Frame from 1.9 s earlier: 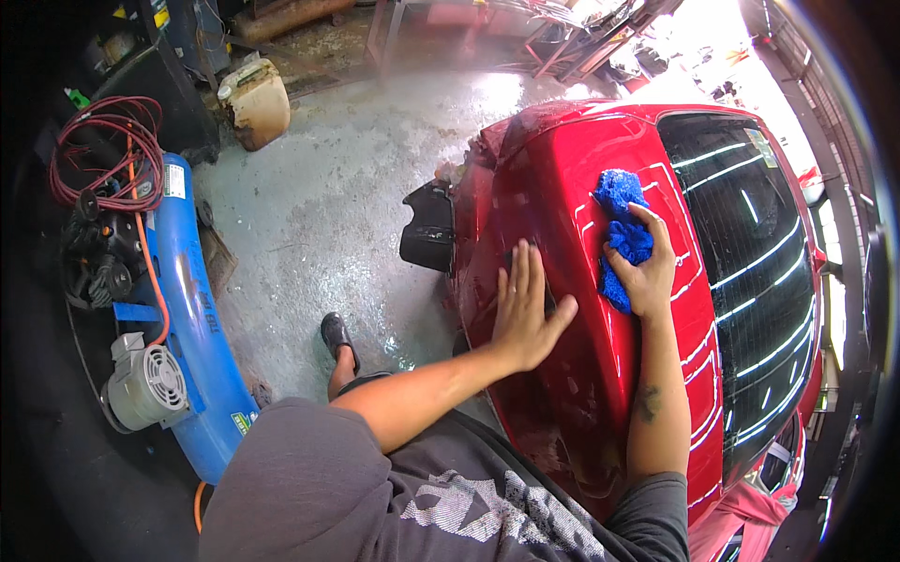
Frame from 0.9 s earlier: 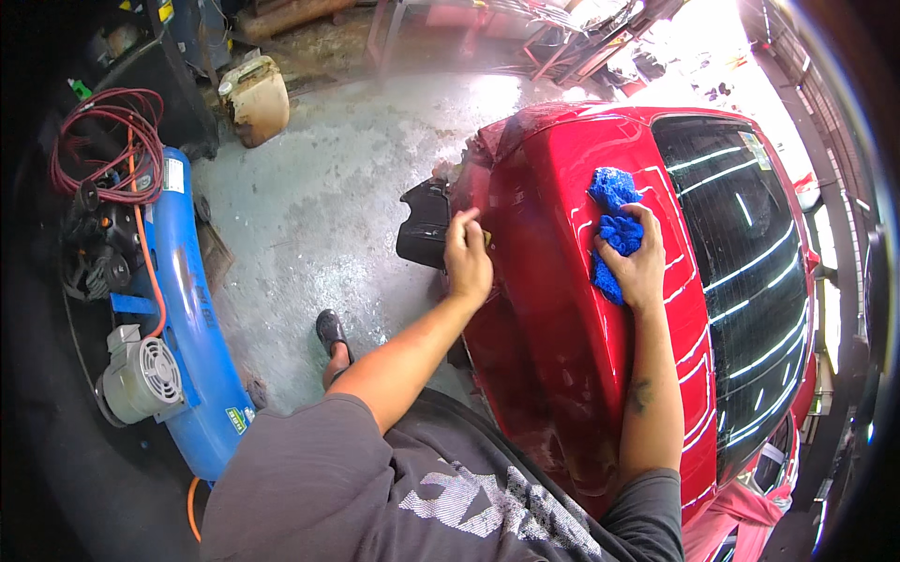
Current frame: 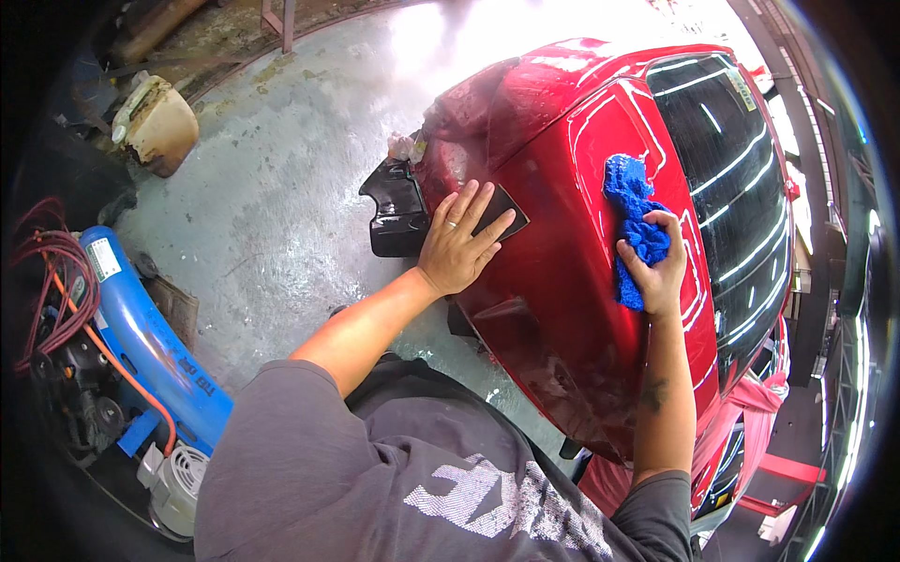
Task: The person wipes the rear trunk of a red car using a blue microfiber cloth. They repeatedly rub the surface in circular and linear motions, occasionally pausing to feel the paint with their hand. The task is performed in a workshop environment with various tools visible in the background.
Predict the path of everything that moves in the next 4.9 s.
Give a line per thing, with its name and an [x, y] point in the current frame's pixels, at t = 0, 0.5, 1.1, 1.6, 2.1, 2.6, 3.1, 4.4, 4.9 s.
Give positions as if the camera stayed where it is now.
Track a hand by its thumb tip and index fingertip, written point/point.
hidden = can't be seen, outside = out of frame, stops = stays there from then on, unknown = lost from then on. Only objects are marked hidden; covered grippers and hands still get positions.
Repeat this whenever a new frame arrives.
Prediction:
blue microfiber cloth: [637, 229] [637, 231] [636, 231] [636, 228] [635, 230] [633, 226] [631, 229] [637, 258] [646, 248]
black sandpaper pad: [501, 215] [498, 222] [500, 210] [535, 178] [510, 200] [569, 157] [555, 165] [609, 326] [629, 294]
left hand: [496, 245]/[513, 214] [489, 250]/[509, 218] [487, 238]/[502, 196] [514, 211]/[529, 166] [494, 225]/[504, 182] [553, 184]/[564, 132] [538, 187]/[551, 138] [619, 351]/[601, 305] [646, 321]/[618, 267]
right hand: [622, 245]/[648, 220] [622, 244]/[648, 219] [620, 247]/[646, 221] [620, 245]/[646, 219] [619, 246]/[646, 220] [617, 245]/[644, 218] [615, 246]/[643, 217] [624, 277]/[641, 241] [642, 263]/[653, 232]

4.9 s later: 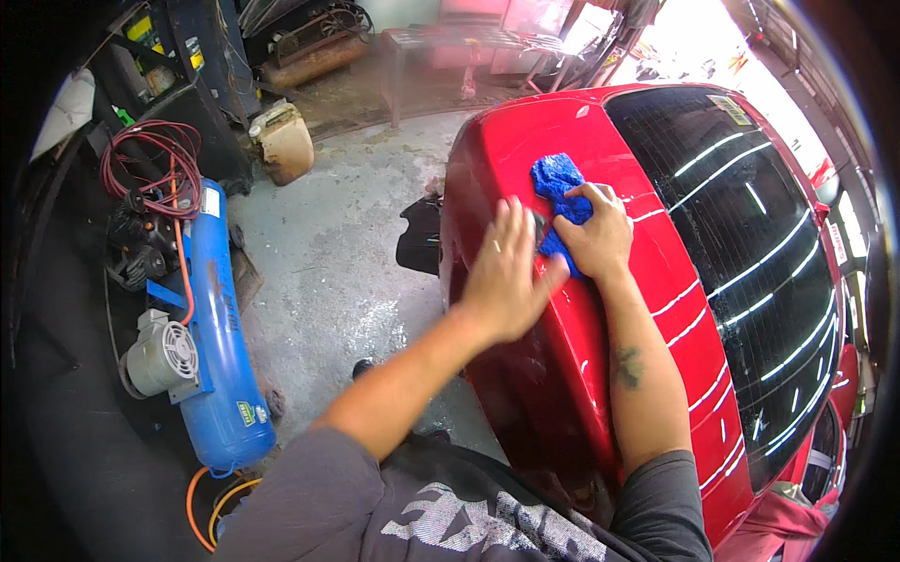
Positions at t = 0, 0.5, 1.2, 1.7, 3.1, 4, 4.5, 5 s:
blue microfiber cloth: [567, 208] [563, 210] [550, 197] [575, 234] [582, 233] [588, 235] [594, 243] [591, 244]
black sandpaper pad: [534, 232] [499, 255] [484, 229] [516, 251] [519, 298] [527, 361] [508, 304] [482, 243]
left hand: [561, 265]/[522, 209] [527, 276]/[484, 236] [510, 224]/[468, 206] [555, 266]/[496, 230] [554, 321]/[503, 275] [560, 391]/[516, 342] [537, 332]/[496, 287] [516, 265]/[475, 228]
right hand: [562, 219]/[574, 195] [560, 219]/[570, 192] [527, 207]/[544, 169] [569, 246]/[580, 218] [569, 244]/[580, 213] [577, 247]/[586, 217] [586, 260]/[594, 231] [583, 267]/[592, 236]

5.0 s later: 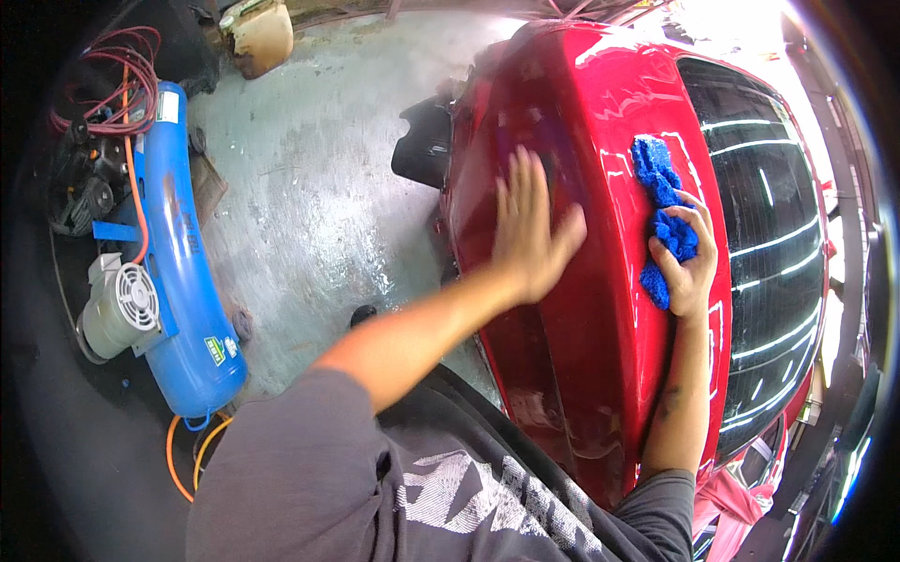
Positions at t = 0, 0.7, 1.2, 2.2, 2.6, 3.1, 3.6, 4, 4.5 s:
blue microfiber cloth: [667, 221] [665, 223] [659, 216] [679, 347] stops
black sandpaper pad: [539, 180] [551, 160] [562, 225] [570, 342] [577, 405] [600, 396] [613, 363] [620, 415] [640, 378]
left hand: [579, 219]/[529, 158] [595, 194]/[546, 142] [554, 114]/[506, 88] [599, 364]/[559, 311] [598, 420]/[568, 376] [620, 420]/[592, 370] [635, 391]/[601, 330] [640, 438]/[617, 385] [664, 409]/[627, 345]
right hand: [652, 243]/[667, 212] [653, 249]/[667, 216] [641, 232]/[665, 181] [668, 356]/[691, 323] [668, 353]/[690, 317] [668, 351]/[690, 315] [667, 349]/[689, 314] [670, 350]/[689, 320] [672, 355]/[694, 322]

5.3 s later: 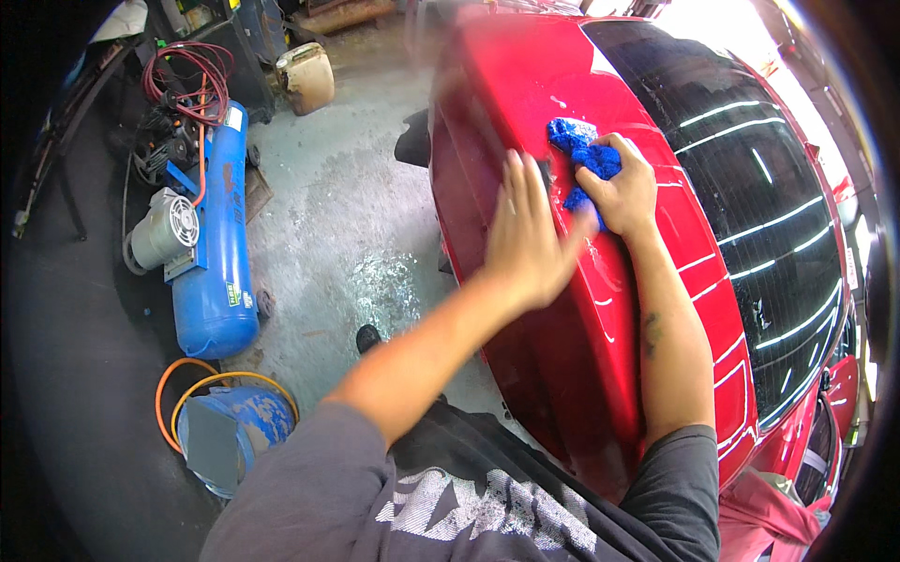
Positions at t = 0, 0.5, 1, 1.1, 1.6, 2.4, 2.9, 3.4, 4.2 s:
blue microfiber cloth: [589, 163] [583, 163] [581, 164] [585, 170] [579, 162] [583, 165] [553, 130] stops
black sandpaper pad: [540, 181] [501, 124] [493, 132] [491, 134] [484, 124] [501, 140] [485, 125] [473, 107] [469, 123]
left hand: [586, 211]/[519, 158] [548, 145]/[488, 114] [477, 68]/[461, 70] [521, 153]/[485, 127] [524, 140]/[483, 124] [521, 152]/[490, 127] [522, 149]/[483, 119] [514, 136]/[480, 106] [506, 159]/[476, 128]
right hand: [581, 169]/[596, 145] [579, 171]/[595, 149] [586, 188]/[600, 164] [587, 186]/[602, 163] [578, 171]/[594, 148] [579, 173]/[595, 149] [559, 148]/[572, 125] [565, 161]/[576, 136] [562, 161]/[577, 138]

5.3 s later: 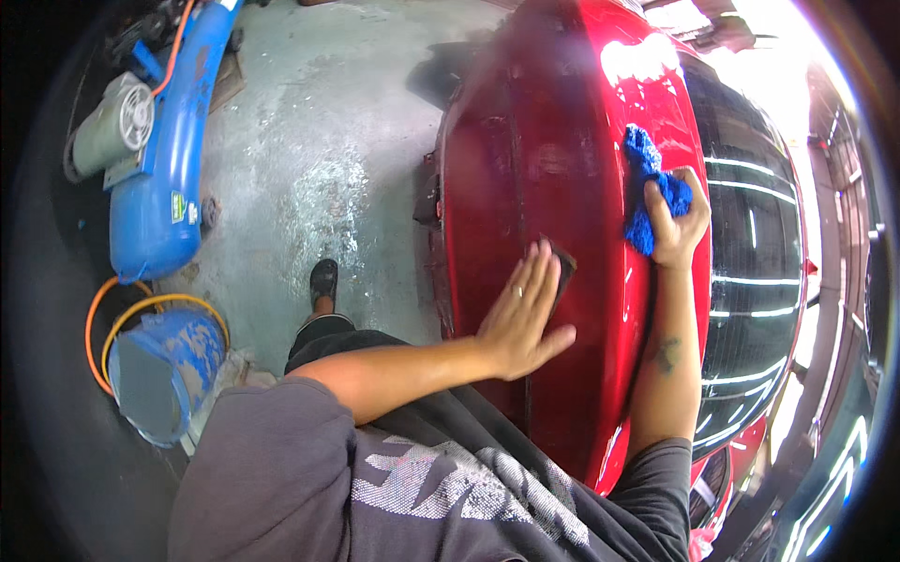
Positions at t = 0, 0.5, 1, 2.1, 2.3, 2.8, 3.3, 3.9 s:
blue microfiber cloth: [652, 190] [664, 291] [667, 286] [669, 232] [674, 227] [674, 159] [640, 184] [629, 131]
black sandpaper pad: [557, 274] [561, 350] [588, 361] [579, 241] [579, 241] [579, 241] [525, 311] [399, 280]
left hand: [570, 327]/[553, 252] [576, 367]/[550, 298] [594, 362]/[575, 297] [493, 85]/[493, 75] [520, 42]/[528, 37] [657, 173]/[718, 162] [621, 187]/[660, 207] [608, 123]/[655, 153]
right hand: [648, 183]/[664, 185] [656, 264]/[673, 254] [649, 258]/[671, 245] [653, 245]/[676, 240] [650, 243]/[683, 234] [706, 238]/[726, 255] [548, 335]/[536, 372] [395, 252]/[381, 276]

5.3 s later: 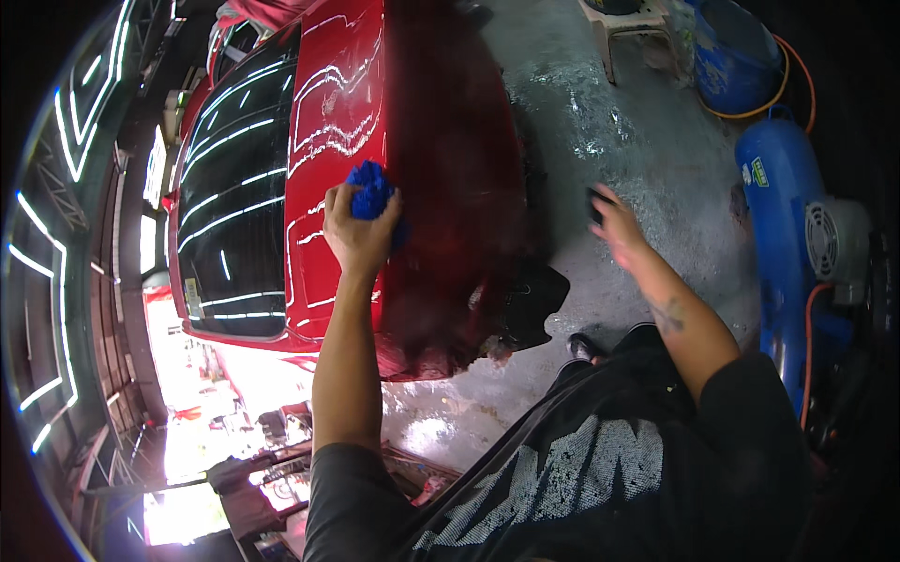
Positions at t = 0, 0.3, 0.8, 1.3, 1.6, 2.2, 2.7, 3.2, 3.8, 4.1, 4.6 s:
blue microfiber cloth: [371, 197] [369, 121] [372, 105] [377, 102] [358, 117] [357, 109] [356, 113] [350, 112] [336, 120] [345, 109] [367, 103]
black sandpaper pad: [595, 207] hidden hidden hidden [414, 186] [400, 159] [405, 205] [413, 208] [398, 192] [400, 218] [403, 259]
left hand: [395, 192]/[363, 188] [389, 117]/[352, 109] [392, 102]/[352, 93] [396, 100]/[356, 93] [378, 111]/[343, 103] [376, 107]/[344, 102] [373, 107]/[341, 101] [360, 108]/[333, 107] [354, 106]/[328, 111] [363, 98]/[334, 98] [386, 104]/[346, 88]
right hand: [595, 200]/[594, 185] [431, 159]/[432, 133] [422, 154]/[426, 120] [420, 156]/[422, 123] [412, 213]/[416, 169] [397, 200]/[403, 152] [400, 235]/[398, 184] [401, 232]/[396, 184] [396, 218]/[391, 169] [391, 99]/[391, 76] [404, 301]/[390, 258]

